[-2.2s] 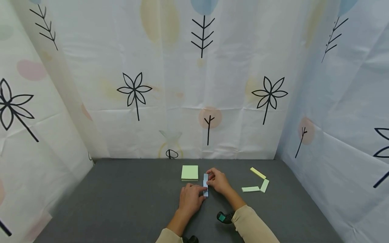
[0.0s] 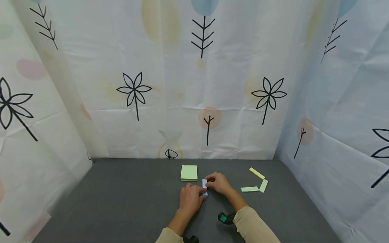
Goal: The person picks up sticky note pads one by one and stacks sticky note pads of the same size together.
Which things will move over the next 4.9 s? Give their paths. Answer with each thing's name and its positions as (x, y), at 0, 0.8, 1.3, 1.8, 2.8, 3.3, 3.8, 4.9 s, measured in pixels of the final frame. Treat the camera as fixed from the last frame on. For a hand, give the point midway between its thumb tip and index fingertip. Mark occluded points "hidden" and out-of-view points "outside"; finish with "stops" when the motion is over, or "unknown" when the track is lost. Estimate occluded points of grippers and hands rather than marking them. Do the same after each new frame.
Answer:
narrow pale green sticky note pad: (249, 189) (249, 189) (249, 189) (255, 187) (228, 177) stops
right hand: (204, 183) (218, 185) (229, 189) (234, 189) (216, 183) (220, 181) (224, 182) (228, 178)

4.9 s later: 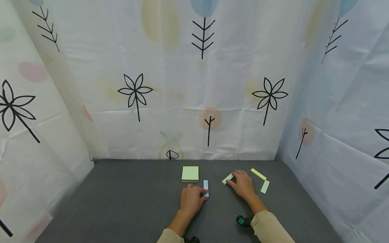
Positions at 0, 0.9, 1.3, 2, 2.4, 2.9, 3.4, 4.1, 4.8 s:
narrow pale green sticky note pad: (228, 179) (227, 178) (223, 178) (213, 173) (209, 175) (208, 173) (207, 178) (206, 180) (206, 186)
right hand: (229, 178) (227, 176) (223, 175) (213, 171) (209, 173) (208, 171) (206, 176) (206, 178) (206, 182)

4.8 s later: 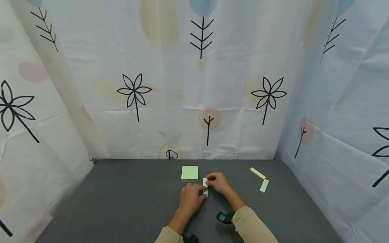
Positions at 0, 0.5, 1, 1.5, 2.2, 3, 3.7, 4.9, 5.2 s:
narrow yellow sticky note pad: (258, 173) (258, 173) (258, 173) (258, 173) (258, 173) (253, 170) (248, 171) (229, 177) (227, 181)
right hand: (205, 181) (205, 182) (205, 182) (206, 183) (226, 177) (248, 176) (245, 177) (225, 181) (222, 183)

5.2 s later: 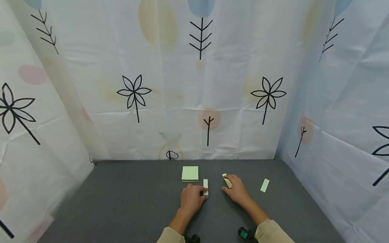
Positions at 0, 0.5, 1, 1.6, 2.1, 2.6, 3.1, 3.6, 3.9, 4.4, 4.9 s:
narrow yellow sticky note pad: (227, 181) (225, 183) (224, 183) (223, 182) (224, 183) (223, 183) (225, 182) (225, 181) (223, 183) (218, 184) (218, 182)
right hand: (223, 184) (223, 187) (223, 190) (223, 189) (224, 183) (223, 182) (227, 184) (228, 187) (224, 191) (218, 193) (217, 189)

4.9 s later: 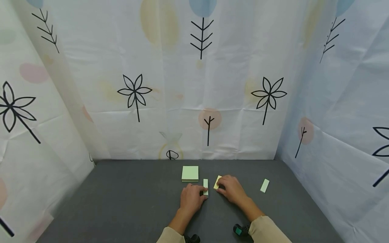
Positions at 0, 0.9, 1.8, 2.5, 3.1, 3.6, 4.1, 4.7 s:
narrow yellow sticky note pad: (218, 182) (217, 182) (217, 182) (216, 180) (209, 176) (207, 179) (206, 180) (206, 182)
right hand: (217, 189) (216, 188) (218, 181) (216, 177) (210, 173) (207, 177) stops

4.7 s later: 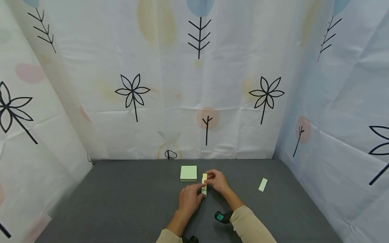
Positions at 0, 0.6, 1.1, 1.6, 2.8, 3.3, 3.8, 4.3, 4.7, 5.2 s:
narrow pale green sticky note pad: (263, 185) (263, 185) (263, 185) (263, 185) (262, 184) (256, 184) (241, 182) (230, 182) stops
right hand: (204, 179) (203, 181) (203, 181) (216, 181) (260, 185) (254, 183) (238, 181) (227, 182) (229, 185) (229, 185)

